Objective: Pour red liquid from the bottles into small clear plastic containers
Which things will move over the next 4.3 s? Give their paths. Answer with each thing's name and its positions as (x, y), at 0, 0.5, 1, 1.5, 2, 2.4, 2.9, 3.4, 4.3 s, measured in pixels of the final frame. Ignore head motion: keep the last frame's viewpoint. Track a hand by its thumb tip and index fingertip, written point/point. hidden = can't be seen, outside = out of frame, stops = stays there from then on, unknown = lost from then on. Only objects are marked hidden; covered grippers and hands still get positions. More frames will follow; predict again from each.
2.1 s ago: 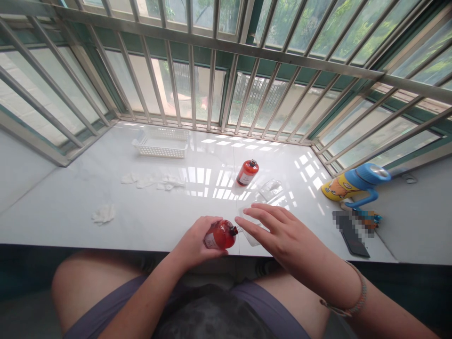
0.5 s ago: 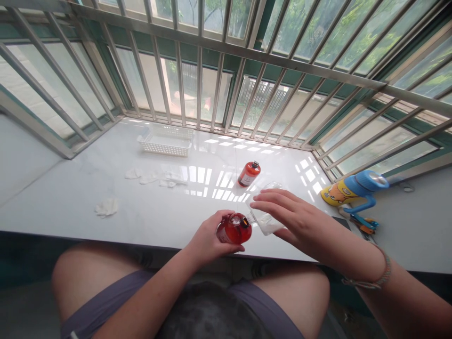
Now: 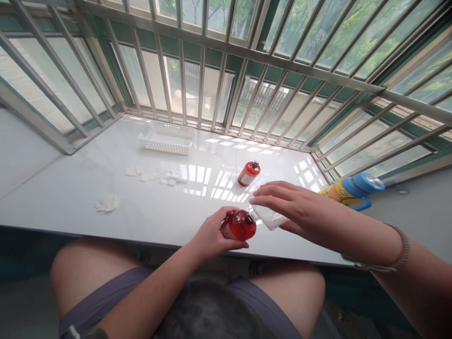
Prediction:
red bottle with white label: (239, 226) (239, 226) (240, 226) (240, 226) (240, 226) (239, 227) (208, 209) (191, 202) (193, 201)
small clear square container: (268, 216) (267, 216) (267, 219) (266, 220) (266, 220) (264, 217) (259, 211) (232, 235) (219, 226)
left hand: (249, 249)/(240, 213) (250, 250)/(241, 214) (250, 250)/(241, 214) (251, 249)/(242, 215) (251, 250)/(242, 216) (250, 249)/(240, 214) (217, 221)/(206, 198) (200, 209)/(183, 193) (113, 204)/(106, 207)
right hand: (277, 218)/(250, 206) (275, 213)/(248, 207) (272, 215)/(246, 211) (271, 212)/(246, 213) (271, 212)/(244, 214) (272, 215)/(246, 210) (261, 224)/(261, 201) (232, 250)/(236, 226) (240, 252)/(242, 234)

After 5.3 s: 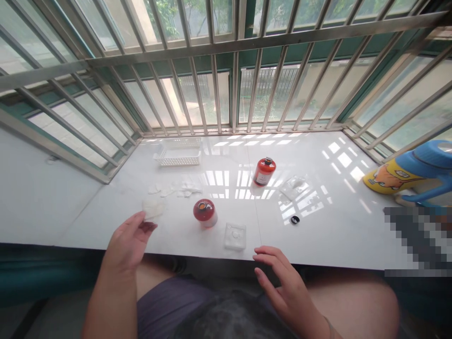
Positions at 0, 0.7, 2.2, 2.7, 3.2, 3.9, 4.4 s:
small black bottle cap: (295, 219) (295, 219) (296, 220) (273, 227) (247, 238) (226, 217) (201, 207)
folded white tissue: (153, 208) (287, 224) (167, 223) (162, 224) stops
left hand: (147, 213)/(147, 215) (223, 242)/(225, 244) (169, 224)/(166, 219) (231, 255)/(230, 231) (244, 247)/(245, 224) (252, 252)/(235, 225) (212, 214)/(201, 194)
right hand: (263, 271)/(255, 260) (286, 226)/(283, 223) (298, 222)/(301, 212) (275, 233)/(273, 225) (250, 244)/(243, 236) (231, 222)/(221, 212) (204, 210)/(195, 206)

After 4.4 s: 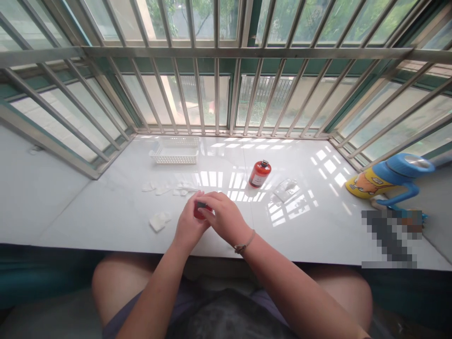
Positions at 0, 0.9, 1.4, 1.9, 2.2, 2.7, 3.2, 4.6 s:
red bottle with white label: (201, 209) (203, 208) (199, 207) (254, 199) (277, 199) (277, 195) stops
small black bottle cap: (201, 204) (202, 203) (200, 202) (259, 191) (284, 191) (285, 186) stops
translucent white pump cap: hidden hidden hidden hidden (194, 188) (199, 185) (238, 220) (250, 235)
left hand: (210, 212)/(200, 192) (213, 211)/(199, 190) (208, 207)/(196, 189) (187, 191)/(192, 185) (188, 189)/(194, 186) (203, 190)/(199, 182) (243, 226)/(241, 218) (243, 245)/(240, 221)
right hand: (203, 208)/(195, 203) (205, 213)/(207, 195) (202, 207)/(206, 209) (258, 194)/(271, 197) (279, 192)/(292, 196) (287, 192)/(295, 194) (278, 220)/(282, 222) (246, 238)/(250, 220)

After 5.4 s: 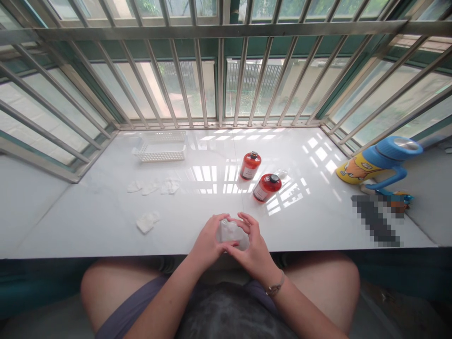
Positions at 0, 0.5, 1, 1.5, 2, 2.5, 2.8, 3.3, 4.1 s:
small clear square container: (229, 233) (229, 233) (229, 232) (271, 223) (287, 189) (289, 192) stops
folded white tissue: (148, 221) (148, 221) (148, 221) (148, 221) (148, 221) (148, 221) (148, 221) (147, 223) (210, 213)
translucent white pump cap: (238, 233) (241, 230) (240, 230) (279, 217) (295, 184) stops
left hand: (236, 243)/(229, 218) (231, 242)/(229, 219) (232, 238)/(229, 218) (224, 259)/(228, 253) unknown
right hand: (226, 244)/(241, 217) (236, 234)/(246, 222) (231, 230)/(240, 228) (269, 219)/(284, 217) (284, 181)/(298, 181) (287, 185)/(300, 183) (290, 188)/(302, 184) stops

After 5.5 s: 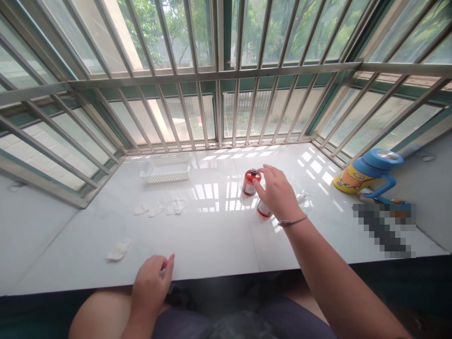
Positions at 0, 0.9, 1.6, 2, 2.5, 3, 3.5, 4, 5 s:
red bottle with white label: (264, 209) (264, 209) (265, 203) (269, 205) (269, 205) (267, 206) (257, 178) stops
red bottle with white label: (251, 183) (198, 227) (202, 232) stops
small clear square container: (303, 202) (303, 202) (303, 202) (303, 202) (303, 202) (303, 202) (303, 202) (290, 198) (283, 192)
small clear square container: (276, 183) (276, 183) (276, 183) (268, 183) (257, 184) (225, 219) (225, 219) (225, 219) (246, 229)
small black bottle cap: (275, 193) (275, 193) (268, 194) (260, 168) stops
left hand: (172, 258)/(166, 270) (188, 257)/(175, 250) (212, 230)/(204, 220) (211, 230)/(204, 220) (211, 229)/(204, 220) (210, 230)/(204, 220) (211, 229)/(204, 220) (211, 230)/(204, 220) (213, 230)/(205, 223)
right hand: (257, 181)/(258, 172) (203, 241)/(196, 220) (264, 200)/(268, 190) (271, 183)/(276, 176) (250, 176)/(254, 176) (265, 208)/(261, 190) (274, 186)/(272, 170) (289, 207)/(293, 197) (240, 232)/(243, 214)

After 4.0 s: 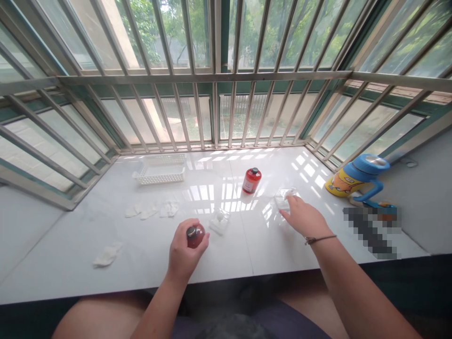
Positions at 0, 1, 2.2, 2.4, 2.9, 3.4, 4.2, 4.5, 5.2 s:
red bottle with white label: (195, 235) (195, 235) (195, 231) (194, 231) (194, 231) (199, 230) (204, 232) stops
small clear square container: (284, 202) (277, 195) stops
small clear square container: (220, 222) (240, 232) (246, 233) (246, 233) (247, 234) (234, 245) (220, 237) (223, 233) (262, 226)
left hand: (204, 233)/(197, 224) (206, 234)/(199, 227) (208, 232)/(195, 220) (208, 232)/(189, 224) (208, 232)/(190, 223) (210, 234)/(204, 224) (211, 243)/(209, 225) (212, 242)/(209, 225) (217, 242)/(204, 216)
right hand: (283, 210)/(287, 200) (234, 236)/(237, 217) (240, 235)/(246, 218) (240, 236)/(246, 218) (240, 238)/(253, 218) (229, 256)/(230, 227) (218, 253)/(209, 219) (219, 247)/(216, 218) (256, 229)/(265, 211)

